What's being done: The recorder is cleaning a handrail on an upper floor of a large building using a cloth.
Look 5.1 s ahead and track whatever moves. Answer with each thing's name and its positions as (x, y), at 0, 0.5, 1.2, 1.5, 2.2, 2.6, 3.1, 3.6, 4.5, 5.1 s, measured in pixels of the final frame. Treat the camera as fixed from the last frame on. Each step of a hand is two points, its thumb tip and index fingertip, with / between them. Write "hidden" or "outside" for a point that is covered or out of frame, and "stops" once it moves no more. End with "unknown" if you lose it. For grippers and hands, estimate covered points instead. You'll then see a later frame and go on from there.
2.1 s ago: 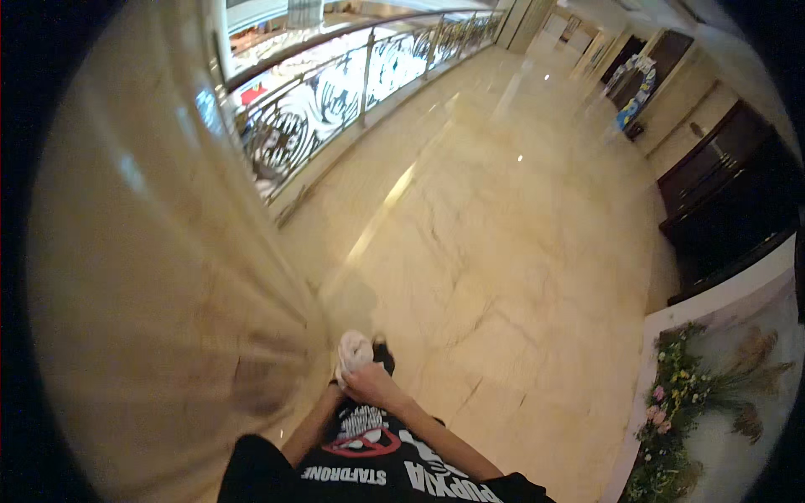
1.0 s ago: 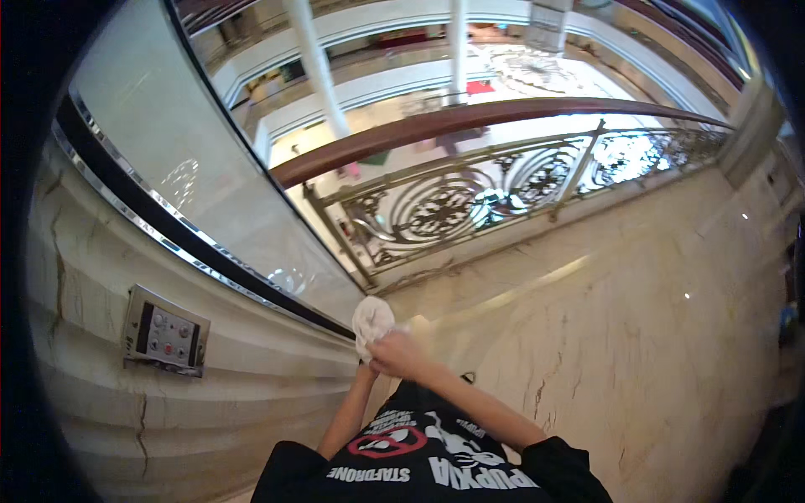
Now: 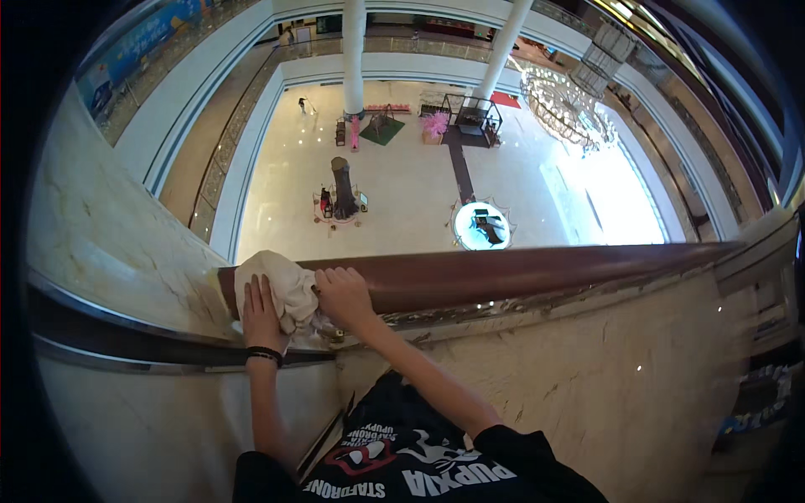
white cloth: (284, 289) (284, 287) (301, 293) (387, 283) (563, 267) (587, 257) (627, 231) (653, 228) (668, 230) (661, 220)
left hand: (281, 325)/(265, 277) (260, 306)/(253, 262) (268, 327)/(262, 262) (348, 315)/(344, 255) (544, 294)/(548, 253) (579, 289)/(576, 249) (622, 261)/(616, 227) (647, 252)/(641, 220) (664, 248)/(661, 218) (658, 236)/(653, 207)
right hand: (320, 292)/(324, 282) (314, 273)/(319, 267) (351, 290)/(357, 275) (434, 285)/(442, 271) (579, 263)/(581, 256) (600, 253)/(600, 247) (637, 227)/(638, 224) (660, 224)/(660, 224) (676, 227)/(677, 225) (667, 219)/(668, 218)

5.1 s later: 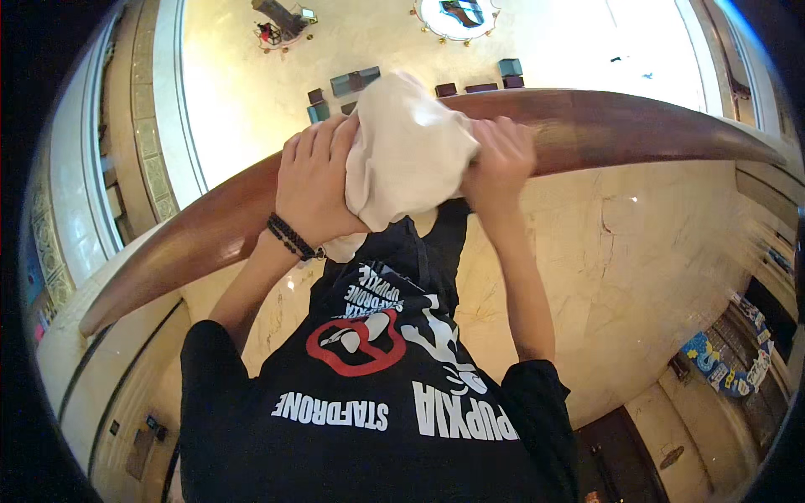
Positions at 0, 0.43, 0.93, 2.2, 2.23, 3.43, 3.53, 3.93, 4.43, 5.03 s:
white cloth: (405, 151) (566, 140) (601, 119) (715, 146) (716, 146) (754, 147) (754, 149) (761, 158) (764, 158) (768, 159)
left hand: (372, 210)/(358, 118) (515, 173)/(532, 87) (590, 164)/(597, 104) (705, 160)/(715, 123) (706, 159)/(716, 123) (751, 166)/(752, 139) (751, 166)/(752, 138) (757, 167)/(761, 140) (759, 165)/(765, 145) (765, 167)/(767, 150)
right hand: (456, 137)/(465, 132) (612, 138)/(623, 140) (618, 125)/(629, 121) (725, 147)/(729, 149) (724, 147)/(729, 149) (758, 149)/(760, 143) (758, 149)/(759, 144) (764, 156)/(765, 156) (765, 158)/(767, 158) (770, 161)/(771, 160)

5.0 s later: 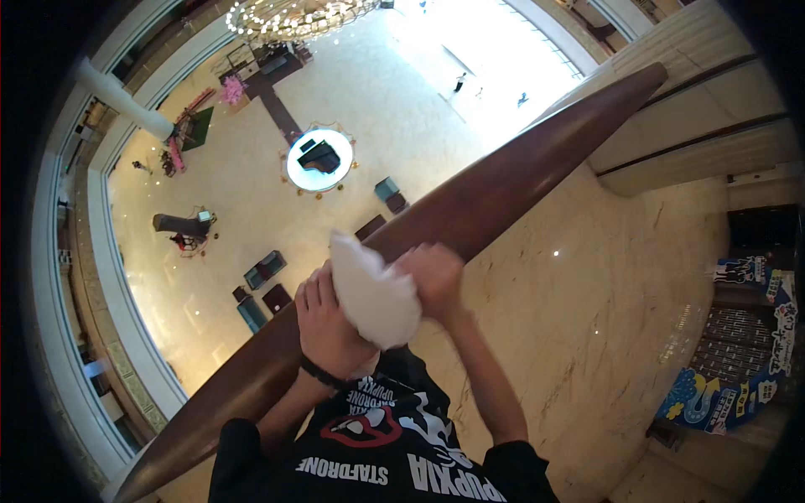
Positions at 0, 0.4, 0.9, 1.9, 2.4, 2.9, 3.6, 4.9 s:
white cloth: (374, 293) (473, 226) (552, 165) (629, 106) (646, 94) (655, 86) (655, 101) (669, 240)
left hand: (382, 329)/(345, 268) (483, 265)/(455, 213) (554, 197)/(530, 142) (631, 122)/(619, 92) (646, 109)/(636, 82) (658, 102)/(647, 76) (655, 105)/(654, 89) (662, 255)/(658, 248)
right hand: (395, 280)/(401, 268) (488, 214)/(496, 204) (565, 152)/(569, 150) (631, 102)/(633, 100) (648, 90)/(649, 89) (655, 81)/(657, 82) (653, 105)/(652, 101) (682, 239)/(679, 242)

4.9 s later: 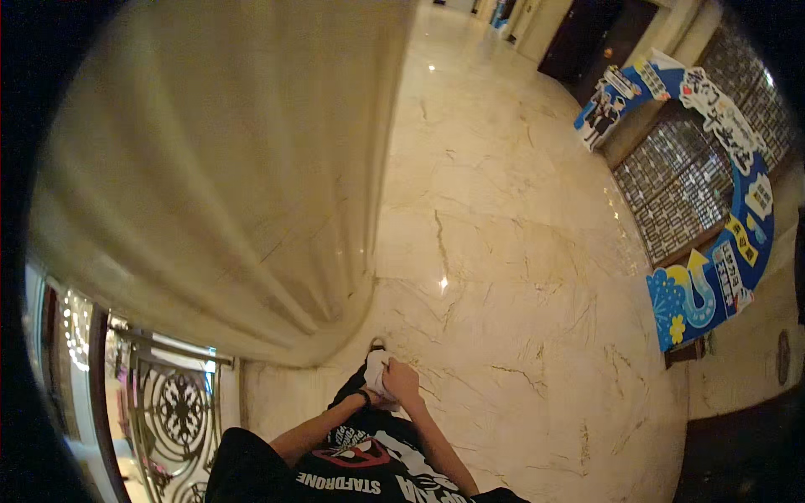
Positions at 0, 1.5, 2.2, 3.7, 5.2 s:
white cloth: (377, 375) (403, 158) (361, 117) (219, 58) (216, 91)
left hand: (393, 400)/(389, 381) (420, 172)/(408, 173) (367, 137)/(360, 133) (224, 73)/(209, 72) (224, 104)/(200, 102)
right hand: (384, 364)/(390, 366) (409, 142)/(411, 146) (363, 97)/(365, 100) (231, 46)/(228, 43) (230, 82)/(226, 78)

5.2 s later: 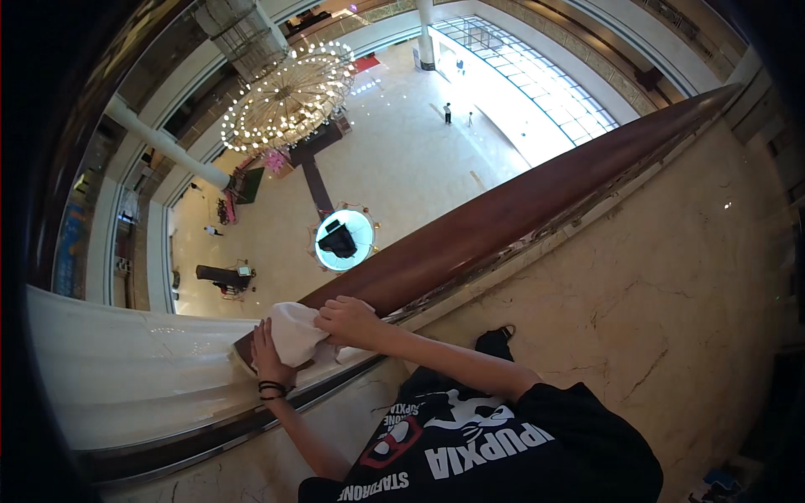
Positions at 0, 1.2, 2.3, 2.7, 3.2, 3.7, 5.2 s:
white cloth: (296, 332) (492, 215) (627, 146) (636, 134) (672, 118) (683, 113) (708, 102)
left hand: (307, 361)/(267, 317) (491, 250)/(472, 201) (627, 179)/(608, 136) (642, 162)/(629, 132) (678, 141)/(663, 110) (690, 132)/(678, 108) (713, 113)/(704, 97)
right hand: (329, 339)/(323, 324) (512, 217)/(514, 205) (636, 141)/(641, 139) (645, 137)/(647, 132) (676, 113)/(678, 113) (687, 114)/(687, 112) (711, 105)/(712, 104)

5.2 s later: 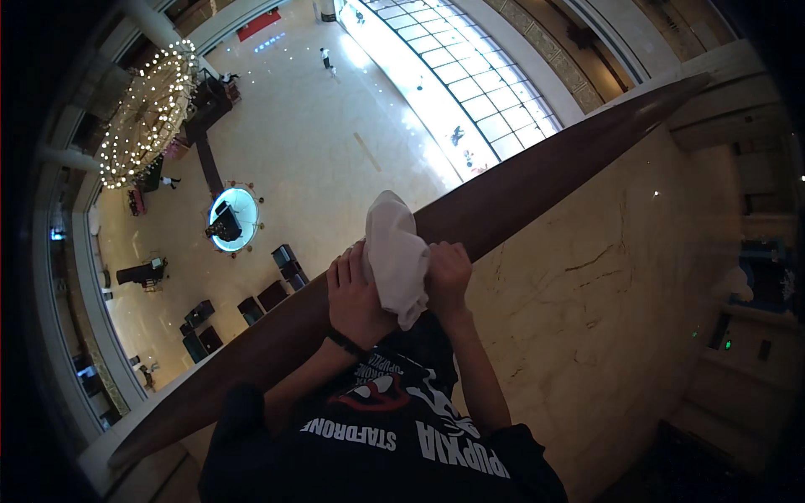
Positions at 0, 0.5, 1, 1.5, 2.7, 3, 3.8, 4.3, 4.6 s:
white cloth: (396, 258) (527, 187) (607, 142) (641, 121) (670, 93) (681, 90) (692, 86) (696, 84) (699, 84)
left hand: (409, 303)/(371, 247) (524, 231)/(505, 172) (603, 173)/(590, 127) (643, 139)/(632, 110) (675, 110)/(668, 87) (683, 104)/(677, 84) (695, 98)/(690, 81) (697, 94)/(695, 77) (699, 92)/(697, 78)
right hand: (417, 265)/(427, 262) (545, 187)/(555, 187) (621, 136)/(629, 142) (649, 128)/(653, 127) (673, 97)/(675, 99) (685, 90)/(687, 93) (694, 84)/(694, 84) (697, 84)/(699, 84) (701, 85)/(703, 85)

